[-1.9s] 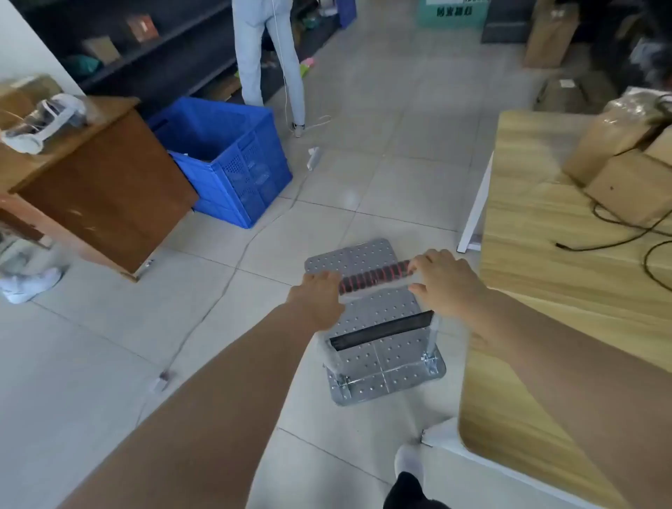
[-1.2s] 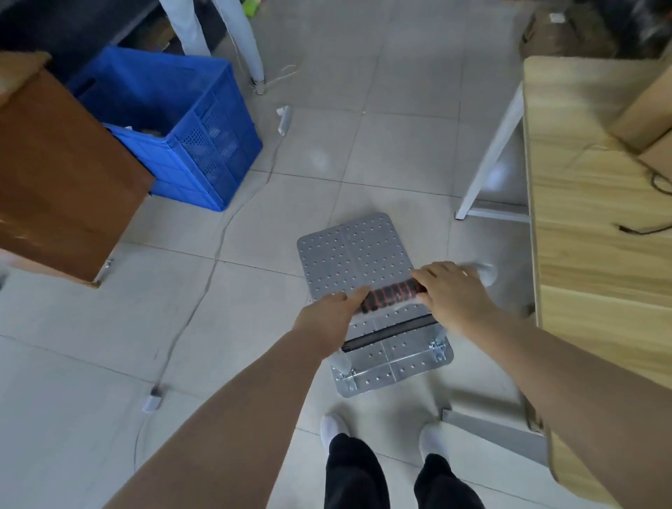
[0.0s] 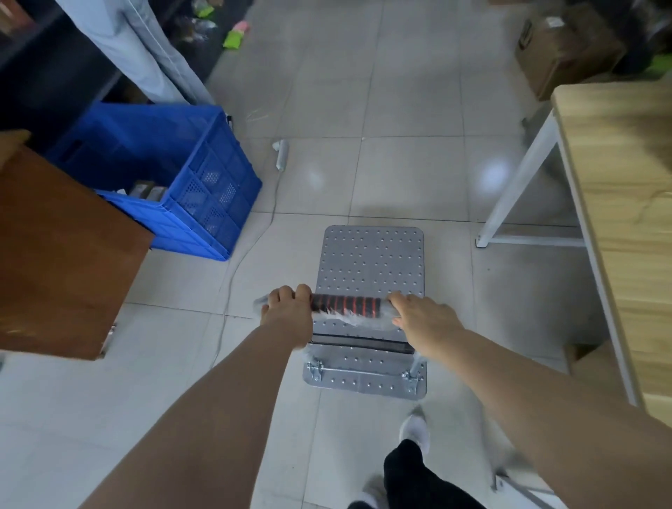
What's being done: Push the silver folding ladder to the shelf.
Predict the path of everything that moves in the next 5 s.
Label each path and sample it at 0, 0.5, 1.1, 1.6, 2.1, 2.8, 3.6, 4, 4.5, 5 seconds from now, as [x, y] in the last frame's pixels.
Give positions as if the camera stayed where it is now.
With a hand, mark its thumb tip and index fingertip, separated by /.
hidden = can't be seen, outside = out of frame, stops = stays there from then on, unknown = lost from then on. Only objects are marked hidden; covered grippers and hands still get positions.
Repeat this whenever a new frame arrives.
silver folding platform cart: [369, 307] [369, 226] [360, 144] [388, 83] [375, 43] outside outside outside outside outside
left hand: [307, 321]/[303, 295] [345, 234]/[329, 221] [343, 144]/[334, 142] [368, 87]/[358, 88] [362, 44]/[352, 48] outside outside outside outside outside
right hand: [396, 312]/[392, 302] [392, 224]/[407, 221] [384, 141]/[397, 142] [404, 78]/[408, 78] [392, 36]/[396, 38] outside outside outside outside outside

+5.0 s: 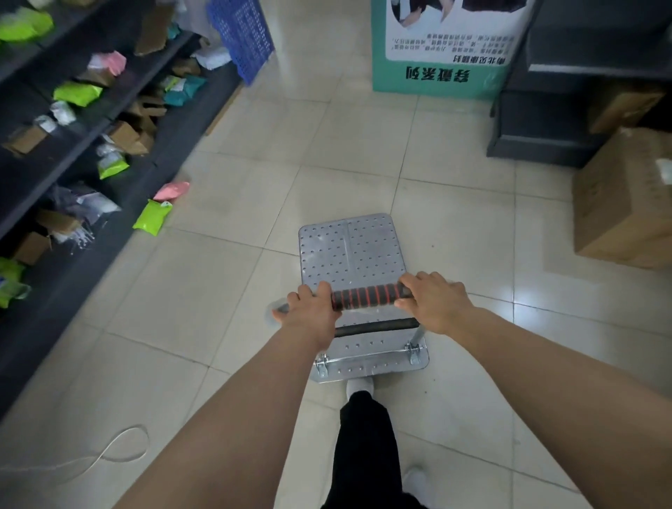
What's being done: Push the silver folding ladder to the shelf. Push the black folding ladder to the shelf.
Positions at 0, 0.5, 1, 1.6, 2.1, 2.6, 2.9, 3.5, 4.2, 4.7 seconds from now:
silver folding platform cart: [359, 296] [384, 188] [414, 117] [425, 55] [431, 21] [443, 5] outside outside hidden hidden
left hand: [336, 310]/[325, 297] [366, 193]/[361, 183] [392, 118]/[383, 113] [415, 57]/[409, 52] [427, 24]/[422, 19] [434, 16]/[427, 11] [435, 10]/[428, 7] [402, 19]/[384, 20] [374, 200]/[350, 221] [406, 470]/outside
right hand: [397, 297]/[403, 288] [421, 188]/[425, 186] [435, 113]/[437, 112] [454, 47]/[456, 47] [463, 11]/[465, 12] [468, 3]/[467, 4] outside/[470, 1] [419, 2]/[413, 7] [370, 164]/[346, 174] [340, 413]/[309, 429]

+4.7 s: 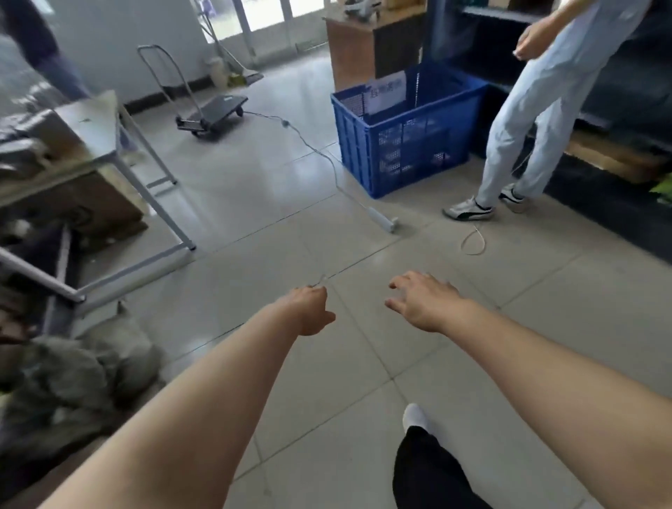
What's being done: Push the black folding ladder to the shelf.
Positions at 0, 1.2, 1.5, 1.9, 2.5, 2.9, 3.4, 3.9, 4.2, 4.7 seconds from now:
left hand: [333, 312]/[320, 297] [202, 128]/[195, 130] [200, 94]/[194, 96] [186, 67]/[180, 70] [162, 53]/[158, 56] [155, 43]/[151, 46] [140, 40]/[137, 42] [136, 43]/[136, 45] [139, 40]/[140, 40] [150, 48]/[153, 51]
right hand: [385, 297]/[391, 283] [240, 113]/[246, 113] [228, 85]/[233, 86] [212, 61]/[215, 63] [183, 47]/[188, 50] [172, 38]/[177, 41] [157, 33]/[161, 35] [152, 40]/[158, 41] [155, 44]/[160, 46] [159, 47]/[163, 51]

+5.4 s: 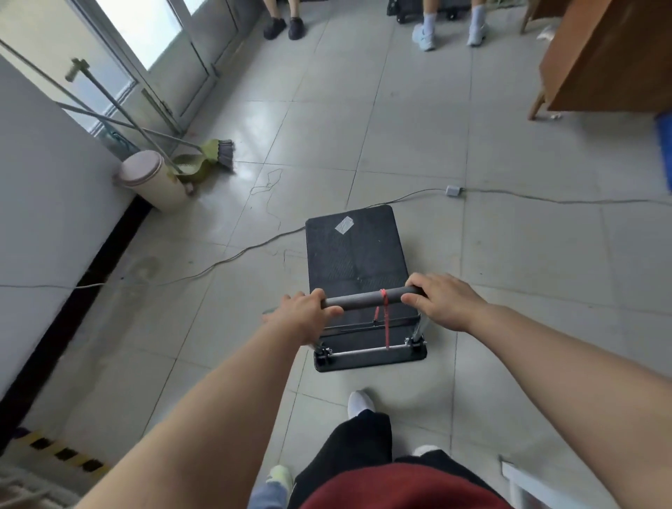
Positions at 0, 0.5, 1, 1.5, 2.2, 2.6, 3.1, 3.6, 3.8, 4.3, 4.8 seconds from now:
black folding platform cart: [362, 289] [431, 302] [486, 309] [547, 328] [613, 329] [652, 326] outside outside outside outside outside
left hand: [338, 305]/[322, 308] [451, 333]/[427, 330] [499, 307]/[492, 301] [581, 274]/[578, 268] outside outside outside outside outside outside outside
right hand: [402, 293]/[411, 291] [529, 348]/[533, 349] [597, 355]/[589, 346] [654, 353]/[651, 354] outside outside outside outside outside outside outside

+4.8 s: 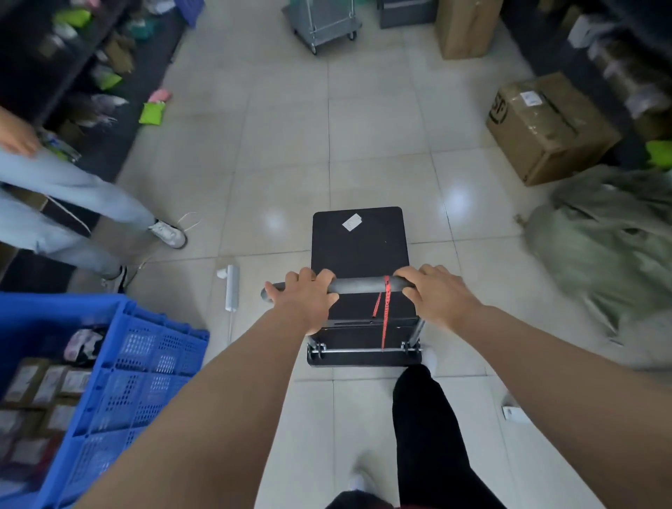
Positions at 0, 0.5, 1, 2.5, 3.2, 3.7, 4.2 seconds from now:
black folding platform cart: [362, 283] [363, 229] [354, 181] [329, 97] [301, 71] [289, 58] [271, 43]
left hand: [329, 290]/[328, 281] [345, 180]/[344, 179] [334, 102]/[335, 105] outside outside outside outside
right hand: [408, 286]/[397, 275] [406, 170]/[399, 165] [386, 94]/[381, 93] outside outside outside outside

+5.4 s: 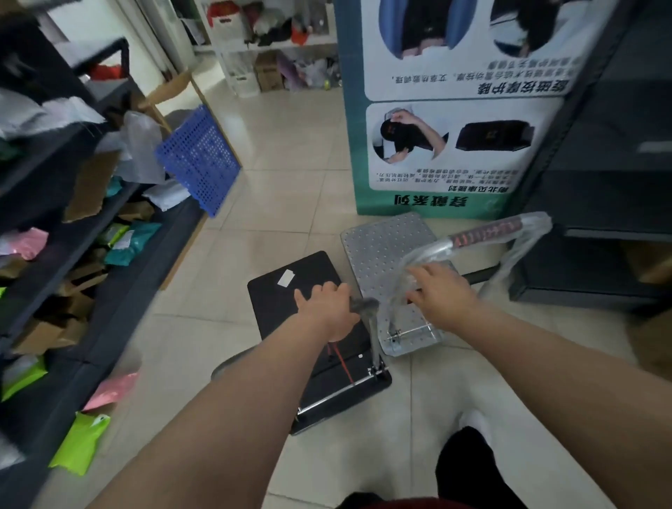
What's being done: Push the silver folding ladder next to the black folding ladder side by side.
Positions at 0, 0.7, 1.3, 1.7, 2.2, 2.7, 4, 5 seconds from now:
silver folding platform cart: [403, 275] [414, 273] [423, 288] [452, 296] [499, 298] [512, 285] [508, 213] [555, 234]
black folding platform cart: [313, 338] [301, 330] stops
left hand: [356, 312]/[347, 289] [475, 242]/[463, 236] [473, 282]/[473, 271] [489, 300]/[497, 286] [545, 287]/[553, 275] [537, 250]/[542, 245] [498, 206]/[511, 199] [420, 285]/[402, 281]
right hand: [407, 287]/[408, 266] [517, 221]/[513, 213] [531, 256]/[530, 250] [563, 287]/[564, 283] [627, 277]/[625, 278] [615, 250]/[609, 249] [575, 200]/[571, 198] [485, 269]/[474, 259]

